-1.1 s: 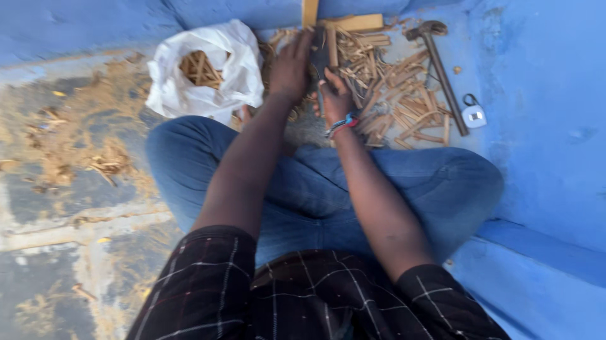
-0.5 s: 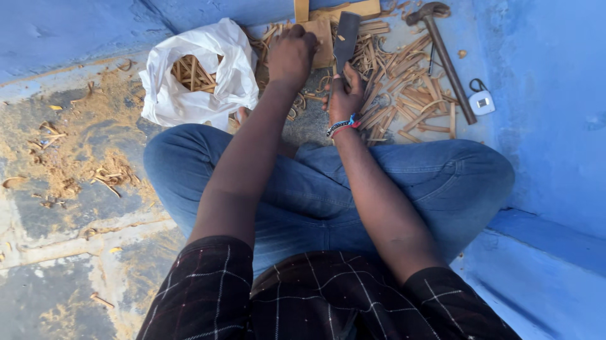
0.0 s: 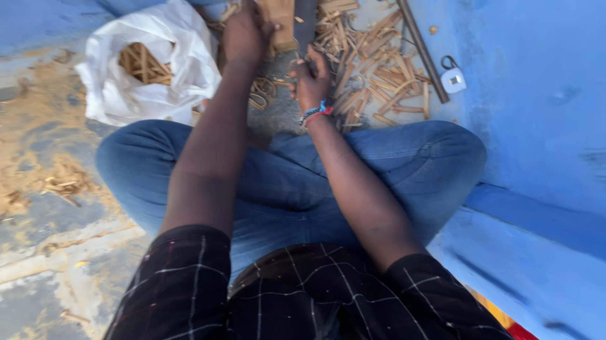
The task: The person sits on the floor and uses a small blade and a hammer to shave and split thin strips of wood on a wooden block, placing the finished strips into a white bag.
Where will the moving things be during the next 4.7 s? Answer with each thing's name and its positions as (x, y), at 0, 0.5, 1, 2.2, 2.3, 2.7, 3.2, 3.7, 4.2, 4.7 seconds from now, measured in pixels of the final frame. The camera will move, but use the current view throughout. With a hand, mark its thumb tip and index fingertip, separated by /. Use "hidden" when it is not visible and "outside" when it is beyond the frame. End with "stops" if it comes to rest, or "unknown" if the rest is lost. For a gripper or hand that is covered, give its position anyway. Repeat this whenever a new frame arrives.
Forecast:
wide flat metal chisel blade: (304, 25) (304, 31) (304, 39) (303, 57) (302, 57) (299, 47) (281, 51) (275, 30) (274, 36) (269, 34)
thin wood strip: hidden hidden (292, 21) (188, 47) (187, 47) hidden hidden hidden hidden hidden
left hand: (276, 25)/(257, 14) (276, 66)/(270, 44) (280, 28)/(284, 20) (172, 56)/(172, 52) (171, 56)/(169, 51) (153, 52)/(150, 48) (161, 39)/(130, 12) (327, 56)/(332, 46) (347, 16)/(347, 10) (378, 34)/(389, 19)
right hand: (300, 61)/(307, 46) (300, 66)/(307, 52) (301, 73)/(307, 61) (300, 83)/(306, 72) (298, 85)/(305, 74) (297, 84)/(304, 73) (283, 86)/(288, 74) (268, 80)/(276, 67) (275, 80)/(263, 70) (256, 83)/(252, 74)

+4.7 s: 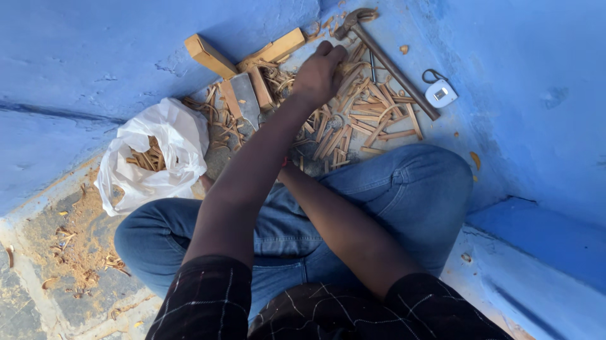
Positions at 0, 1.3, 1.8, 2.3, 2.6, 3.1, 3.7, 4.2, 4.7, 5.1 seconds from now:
wide flat metal chisel blade: (246, 100) (249, 102) (247, 101) (251, 99) (248, 97) (249, 108) (288, 89) (280, 90) (279, 96) (291, 78)
thin wood strip: hidden hidden hidden hidden hidden (333, 120) (280, 112) (254, 107) (253, 111) (247, 108)
left hand: (337, 76)/(343, 59) (360, 124)/(362, 105) (349, 109)/(350, 104) (367, 118)/(373, 112) (363, 112)/(371, 103) (323, 105)/(333, 92) (233, 106)/(232, 95) (236, 97)/(245, 89) (239, 106)/(238, 105) (249, 126)/(249, 114)
right hand: (244, 147)/(240, 139) (252, 141)/(262, 131) (252, 141)/(262, 131) (253, 139)/(264, 131) (251, 138)/(262, 129) (247, 146)/(253, 141) (282, 129)/(286, 125) (277, 129)/(278, 124) (276, 126)/(278, 121) (287, 116)/(284, 105)

